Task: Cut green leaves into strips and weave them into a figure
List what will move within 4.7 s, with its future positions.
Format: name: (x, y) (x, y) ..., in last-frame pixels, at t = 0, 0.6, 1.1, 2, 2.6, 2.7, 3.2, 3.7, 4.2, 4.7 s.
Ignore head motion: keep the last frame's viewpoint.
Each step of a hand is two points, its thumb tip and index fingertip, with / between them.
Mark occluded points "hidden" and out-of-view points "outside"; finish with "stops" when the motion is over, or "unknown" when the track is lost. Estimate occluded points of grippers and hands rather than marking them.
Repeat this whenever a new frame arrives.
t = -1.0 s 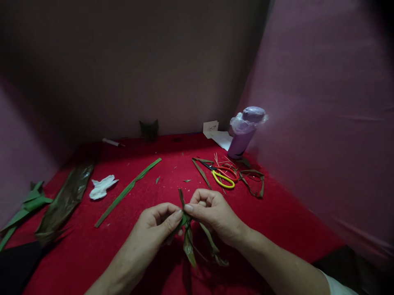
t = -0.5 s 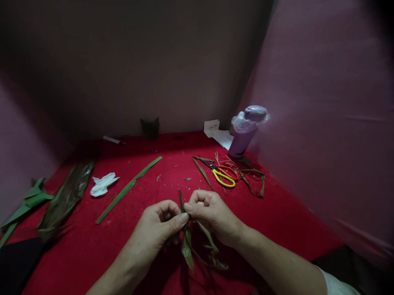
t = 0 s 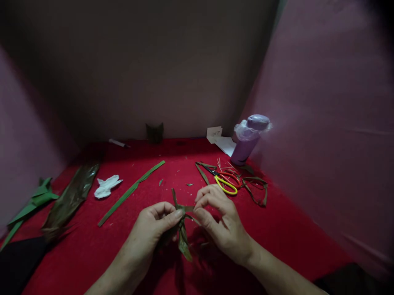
woven green leaf figure with trailing strip: (182, 219) (182, 220) (182, 220) (176, 213) (186, 220) (185, 221) (187, 222) stops
left hand: (184, 210)/(178, 222) (185, 209)/(178, 222) (184, 210)/(178, 222) (179, 206)/(172, 218) (187, 214)/(179, 225) (187, 213)/(179, 226) (188, 213)/(181, 227) (194, 219)/(185, 224) (191, 217)/(186, 223) (193, 220)/(187, 223)
right hand: (196, 208)/(197, 215) (196, 214)/(201, 225) (195, 212)/(197, 221) (194, 220)/(193, 226) (190, 210)/(197, 217) (191, 210)/(198, 216) (188, 210)/(195, 217) (189, 210)/(197, 217) stops

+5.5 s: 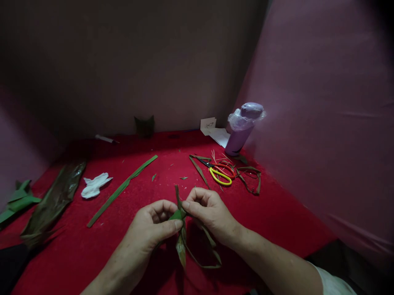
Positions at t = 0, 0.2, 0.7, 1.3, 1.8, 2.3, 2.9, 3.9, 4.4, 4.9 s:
woven green leaf figure with trailing strip: (180, 220) (180, 220) (179, 221) (174, 217) (169, 221) (171, 242) (175, 242) (185, 241) (184, 244) (185, 239)
left hand: (186, 221)/(179, 215) (187, 220)/(180, 215) (185, 217)/(178, 216) (180, 210)/(176, 212) (165, 223)/(172, 219) (146, 264)/(171, 261) (156, 265)/(175, 255) (177, 257)/(197, 257) unknown
right hand: (181, 202)/(191, 209) (180, 202)/(191, 209) (180, 204)/(190, 211) (179, 205)/(188, 214) (188, 224)/(187, 230) (200, 241)/(186, 230) (208, 235)/(194, 242) (200, 229)/(188, 234) (202, 237)/(203, 250) (204, 237)/(206, 244)

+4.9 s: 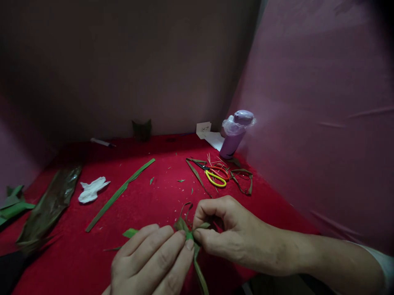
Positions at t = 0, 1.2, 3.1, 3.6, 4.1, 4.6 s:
woven green leaf figure with trailing strip: (187, 237) (193, 235) (199, 245) (201, 249) (201, 254) (204, 253)
left hand: (181, 272)/(196, 250) (183, 255)/(199, 239) unknown
right hand: (203, 235)/(205, 240) (207, 231)/(208, 238) (219, 241)/(220, 252) (209, 248)/(206, 246) (212, 260)/(209, 264) (222, 250)/(215, 252)

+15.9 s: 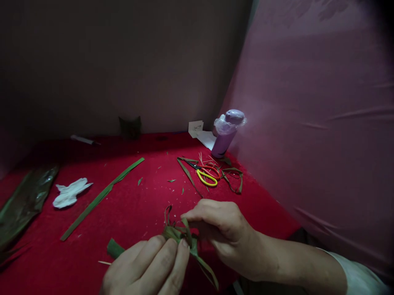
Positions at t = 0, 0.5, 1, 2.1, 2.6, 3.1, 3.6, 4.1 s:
right hand: (195, 226)/(184, 227) (193, 238)/(185, 235) (203, 231)/(192, 232) (213, 243)/(198, 225) (216, 233)/(202, 229) (205, 250)/(204, 235) (216, 235)/(208, 235) (212, 230)/(207, 207)

